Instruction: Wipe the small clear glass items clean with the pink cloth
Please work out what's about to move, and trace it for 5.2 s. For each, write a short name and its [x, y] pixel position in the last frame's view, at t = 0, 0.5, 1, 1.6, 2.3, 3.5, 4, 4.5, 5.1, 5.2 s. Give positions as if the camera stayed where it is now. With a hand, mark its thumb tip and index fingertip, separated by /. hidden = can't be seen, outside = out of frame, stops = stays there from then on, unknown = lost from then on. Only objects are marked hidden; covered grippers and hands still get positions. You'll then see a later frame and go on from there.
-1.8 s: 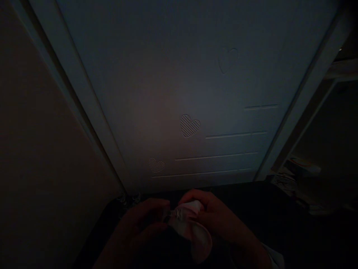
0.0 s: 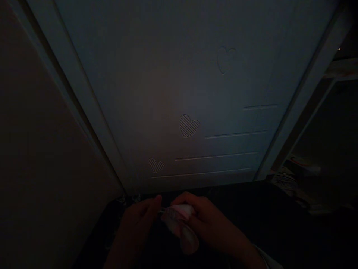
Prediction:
small clear stemmed glass: [170, 213] [172, 214] [175, 215] [177, 215] [177, 214] [174, 213] [173, 212] [173, 212] [176, 213] [177, 212]
pink cloth: [183, 226] [185, 225] [188, 229] [190, 229] [190, 229] [188, 228] [188, 228] [186, 224] [191, 230] [191, 230]
left hand: [164, 194]/[158, 221] [166, 201]/[156, 220] [165, 210]/[162, 219] [162, 221]/[166, 206] [164, 222]/[166, 201] [163, 215]/[166, 204] [158, 203]/[161, 191] [162, 204]/[165, 202] [163, 213]/[168, 202] [163, 213]/[169, 201]
right hand: [179, 215]/[169, 214] [181, 217]/[171, 213] [176, 217]/[172, 213] [177, 219]/[176, 214] [176, 216]/[176, 211] [174, 215]/[177, 210] [175, 215]/[175, 212] stops

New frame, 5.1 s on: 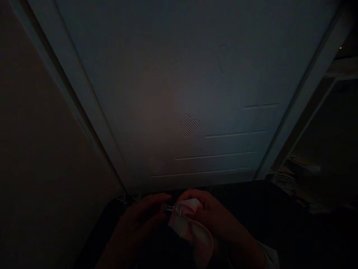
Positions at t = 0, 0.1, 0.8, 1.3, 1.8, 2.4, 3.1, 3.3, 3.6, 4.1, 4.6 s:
pink cloth: [193, 228] [193, 228] [195, 228] [196, 227] [196, 228] [195, 229] [190, 228] [189, 227] [188, 218] [187, 214] [186, 214]
left hand: [163, 211]/[169, 200] [164, 211]/[169, 199] [164, 213]/[170, 200] [164, 214]/[169, 201] [165, 214]/[170, 202] [164, 213]/[168, 199] [164, 214]/[168, 202] [163, 213]/[166, 202] [163, 208]/[166, 195] [160, 196]/[163, 195] [161, 196]/[164, 194]
right hand: [177, 212]/[176, 210] [177, 212]/[176, 210] [179, 214]/[175, 209] [180, 216]/[176, 208] [180, 214]/[176, 206] [177, 216]/[175, 205] [179, 211]/[174, 205] [179, 210]/[177, 205] [178, 205]/[180, 200] [177, 206]/[174, 200] [179, 204]/[169, 201]

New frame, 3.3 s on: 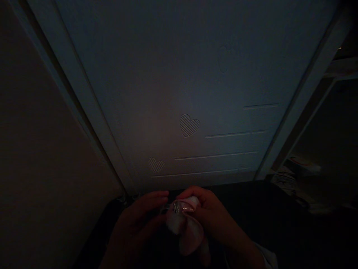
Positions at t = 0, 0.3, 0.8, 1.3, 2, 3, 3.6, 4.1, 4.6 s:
small clear stemmed glass: [178, 208] [177, 205] [174, 205] [174, 205] [175, 202] [174, 199] [174, 199] [178, 197] [178, 198]
pink cloth: [189, 226] [187, 217] [186, 213] [185, 213] [186, 214] [187, 214] [184, 207] [188, 214] [190, 216]
left hand: [163, 213]/[166, 201] [163, 207]/[166, 195] [160, 195]/[162, 195] [160, 195]/[163, 194] [163, 198]/[163, 197] [164, 206]/[161, 198] [170, 209]/[168, 203] [164, 207]/[162, 199] [164, 205]/[160, 198]
right hand: [178, 209]/[176, 204] [178, 205]/[179, 200] [176, 205]/[174, 200] [179, 203]/[169, 200] [179, 201]/[173, 198] [182, 193]/[173, 186] [178, 193]/[171, 188] [180, 204]/[172, 186] [181, 206]/[173, 188]

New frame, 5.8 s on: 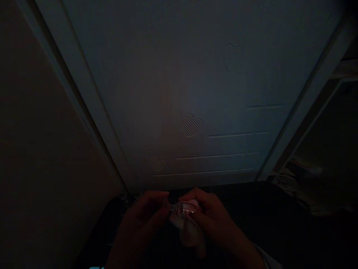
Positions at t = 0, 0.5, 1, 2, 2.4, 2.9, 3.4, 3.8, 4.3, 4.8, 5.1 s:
left hand: [168, 207]/[168, 199] [164, 196]/[167, 191] [165, 196]/[167, 191] [162, 198]/[165, 193] [163, 197]/[166, 193] [163, 198]/[166, 194] [164, 200]/[166, 193] [165, 207]/[166, 198] [165, 199]/[167, 192] [163, 194]/[166, 191] [164, 194]/[167, 191]
right hand: [183, 210]/[175, 206] [181, 204]/[167, 202] [185, 207]/[187, 204] [183, 205]/[169, 206] [183, 204]/[175, 202] [182, 207]/[173, 206] [182, 206]/[165, 202] [181, 212]/[170, 204] [179, 207]/[170, 204] [181, 208]/[170, 201] [181, 208]/[171, 200]

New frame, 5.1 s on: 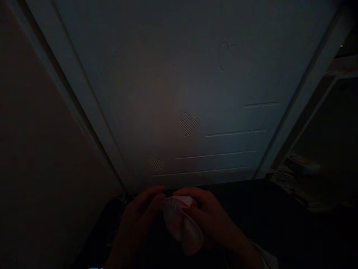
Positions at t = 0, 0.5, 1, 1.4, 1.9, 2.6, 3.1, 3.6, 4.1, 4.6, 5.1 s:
pink cloth: [184, 223] [185, 221] [185, 222] [185, 222] [185, 219] [184, 222] [184, 224] [190, 227] [185, 220] [186, 223] [187, 218]
left hand: [161, 193]/[165, 190] [161, 195]/[165, 190] [162, 195]/[165, 190] [162, 196]/[165, 191] [162, 197]/[165, 191] [163, 197]/[165, 190] [163, 203]/[165, 194] [164, 212]/[167, 200] [158, 196]/[163, 189] [162, 198]/[166, 193] [161, 196]/[164, 187]
right hand: [179, 207]/[168, 199] [179, 206]/[170, 199] [178, 207]/[170, 199] [178, 206]/[171, 201] [178, 203]/[179, 205] [178, 208]/[169, 202] [179, 212]/[172, 202] [178, 211]/[176, 204] [178, 207]/[174, 201] [178, 211]/[171, 201] [176, 208]/[174, 202]

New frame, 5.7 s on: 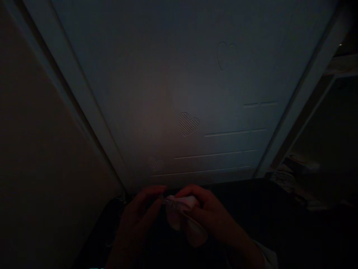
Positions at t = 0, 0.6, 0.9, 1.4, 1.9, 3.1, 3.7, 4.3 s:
left hand: [159, 197]/[161, 192] [158, 198]/[162, 194] [160, 197]/[163, 194] [160, 199]/[162, 195] [161, 199]/[163, 195] [163, 194]/[167, 197] [164, 195]/[167, 199] [164, 195]/[166, 196]

